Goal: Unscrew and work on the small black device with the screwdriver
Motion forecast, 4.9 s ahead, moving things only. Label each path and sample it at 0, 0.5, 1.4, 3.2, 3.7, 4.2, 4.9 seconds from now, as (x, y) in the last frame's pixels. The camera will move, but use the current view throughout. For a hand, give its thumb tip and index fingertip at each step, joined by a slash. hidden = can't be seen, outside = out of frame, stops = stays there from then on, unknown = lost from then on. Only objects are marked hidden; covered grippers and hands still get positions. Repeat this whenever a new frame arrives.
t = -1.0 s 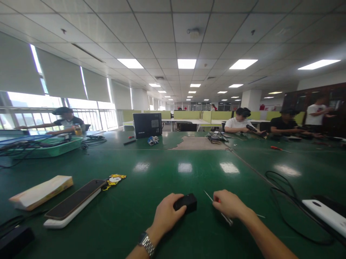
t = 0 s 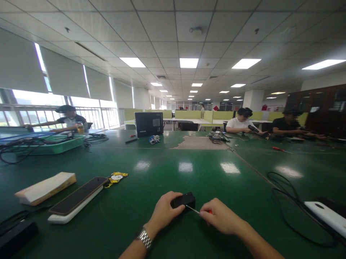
small black box-shaped device: (184, 202) (184, 203) (189, 207) hidden hidden (111, 206) (196, 213)
red and black screwdriver: (211, 213) hidden hidden (243, 205) (245, 206) (252, 208) (253, 211)
slim clear-handled screwdriver: (199, 212) (200, 214) (200, 214) (222, 193) stops
left hand: (184, 206)/(183, 196) (184, 208)/(184, 197) (190, 214)/(189, 203) unknown
right hand: (201, 212)/(205, 225) (204, 214)/(205, 226) (200, 212)/(204, 224) (219, 192)/(220, 193) (219, 192)/(220, 193) (223, 194)/(225, 192) (222, 191)/(226, 192)

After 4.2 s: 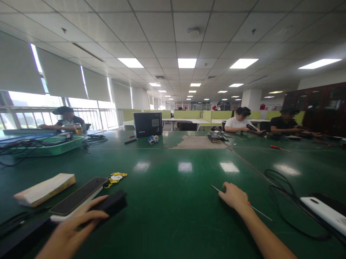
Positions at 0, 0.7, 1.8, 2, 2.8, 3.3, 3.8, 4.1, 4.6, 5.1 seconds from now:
small black box-shaped device: (111, 205) (195, 211) (195, 217) (195, 217) (196, 217) (194, 214) (193, 211) stops
red and black screwdriver: (249, 204) (250, 207) (204, 185) (204, 185) (201, 182) (201, 182) (202, 180) (201, 180) (197, 185) (192, 191)
left hand: (99, 214)/(106, 215) (189, 222)/(202, 204) (191, 226)/(200, 209) (191, 226)/(199, 209) (197, 220)/(198, 207) (196, 217)/(196, 204) (196, 216)/(194, 202) (196, 218)/(195, 202) (196, 218)/(195, 204) (196, 215)/(194, 209)
right hand: (222, 192)/(223, 190) (220, 189)/(224, 190) (202, 159)/(202, 169) (201, 159)/(201, 169) (196, 163)/(199, 170) (197, 164)/(196, 169) (202, 161)/(202, 168) (200, 165)/(200, 175) (196, 170)/(196, 180) (187, 178)/(189, 188)

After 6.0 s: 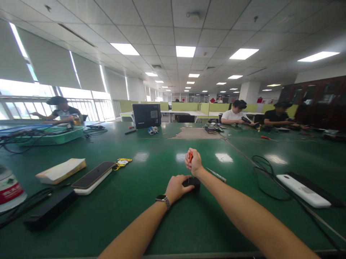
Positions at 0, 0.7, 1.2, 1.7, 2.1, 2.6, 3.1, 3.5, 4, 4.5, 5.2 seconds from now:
red and black screwdriver: (190, 159) (182, 162) (183, 162) (183, 162) (184, 162) (191, 163) stops
right hand: (189, 148)/(189, 156) (181, 148)/(182, 156) unknown

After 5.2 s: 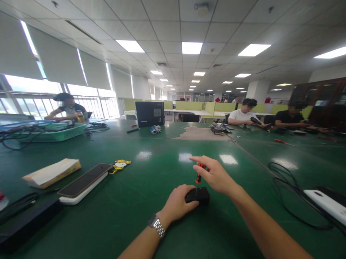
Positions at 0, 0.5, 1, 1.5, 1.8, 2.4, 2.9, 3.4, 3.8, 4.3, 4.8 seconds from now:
small black box-shaped device: (198, 196) (197, 196) (197, 196) (198, 196) (197, 196) (198, 196) (198, 196) (189, 188) stops
red and black screwdriver: (199, 176) (198, 176) (196, 175) (199, 174) (198, 175) (197, 175) (204, 169) (245, 187) (217, 175) (213, 182) (213, 181)
slim clear-handled screwdriver: hidden hidden hidden hidden hidden hidden hidden (229, 186) (220, 184) (215, 189) (214, 187)
left hand: (197, 205)/(197, 191) (197, 204)/(197, 191) (197, 205)/(197, 190) (197, 204)/(197, 191) (197, 204)/(197, 190) (197, 205)/(197, 190) (198, 204)/(198, 189) (189, 190)/(187, 181) (188, 188)/(187, 181) (190, 188)/(188, 182) (188, 184)/(186, 180)
right hand: (195, 167)/(190, 161) (196, 168)/(191, 165) (197, 167)/(192, 162) (201, 165)/(193, 162) (199, 165)/(193, 162) (196, 167)/(191, 162) (205, 163)/(200, 159) (221, 179)/(224, 180) (212, 181)/(212, 186) (208, 191)/(208, 193) (207, 189)/(207, 190)

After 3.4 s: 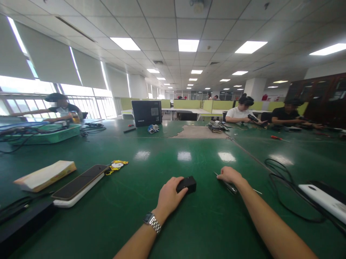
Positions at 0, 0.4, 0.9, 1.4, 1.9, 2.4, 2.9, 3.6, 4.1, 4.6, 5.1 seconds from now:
red and black screwdriver: (242, 184) (214, 173) (210, 180) (210, 178) (210, 177) (210, 177) (210, 178) (209, 178) (218, 179) (226, 182) (227, 184)
slim clear-handled screwdriver: (226, 183) (217, 182) (212, 187) (211, 185) (211, 184) (210, 183) (207, 183) (206, 183) (205, 182) (203, 185) (203, 185)
right hand: (218, 177)/(221, 178) (209, 179)/(209, 184) (205, 189)/(205, 191) (204, 187)/(204, 188) (205, 185)/(204, 185) (204, 186)/(204, 185) (205, 186)/(204, 185) (204, 187)/(203, 185) (203, 185)/(202, 184) (203, 187)/(203, 187) (200, 186)/(202, 187)

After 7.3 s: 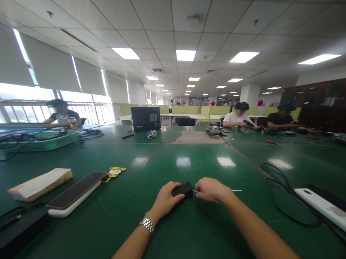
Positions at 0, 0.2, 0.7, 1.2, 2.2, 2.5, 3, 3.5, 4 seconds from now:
red and black screwdriver: (222, 190) (217, 193) (217, 194) (217, 191) (201, 189) (205, 190) (210, 190) (220, 198) (220, 206)
slim clear-handled screwdriver: (205, 196) (205, 198) (204, 200) (205, 197) (198, 192) (198, 193) (200, 193) (200, 194) (195, 198)
right hand: (199, 196)/(199, 197) (195, 199)/(196, 200) (192, 198)/(196, 199) (196, 202)/(199, 198) (198, 197)/(197, 196) (196, 196)/(198, 196) (198, 197)/(201, 198) (201, 197)/(202, 200) (196, 201)/(199, 206)

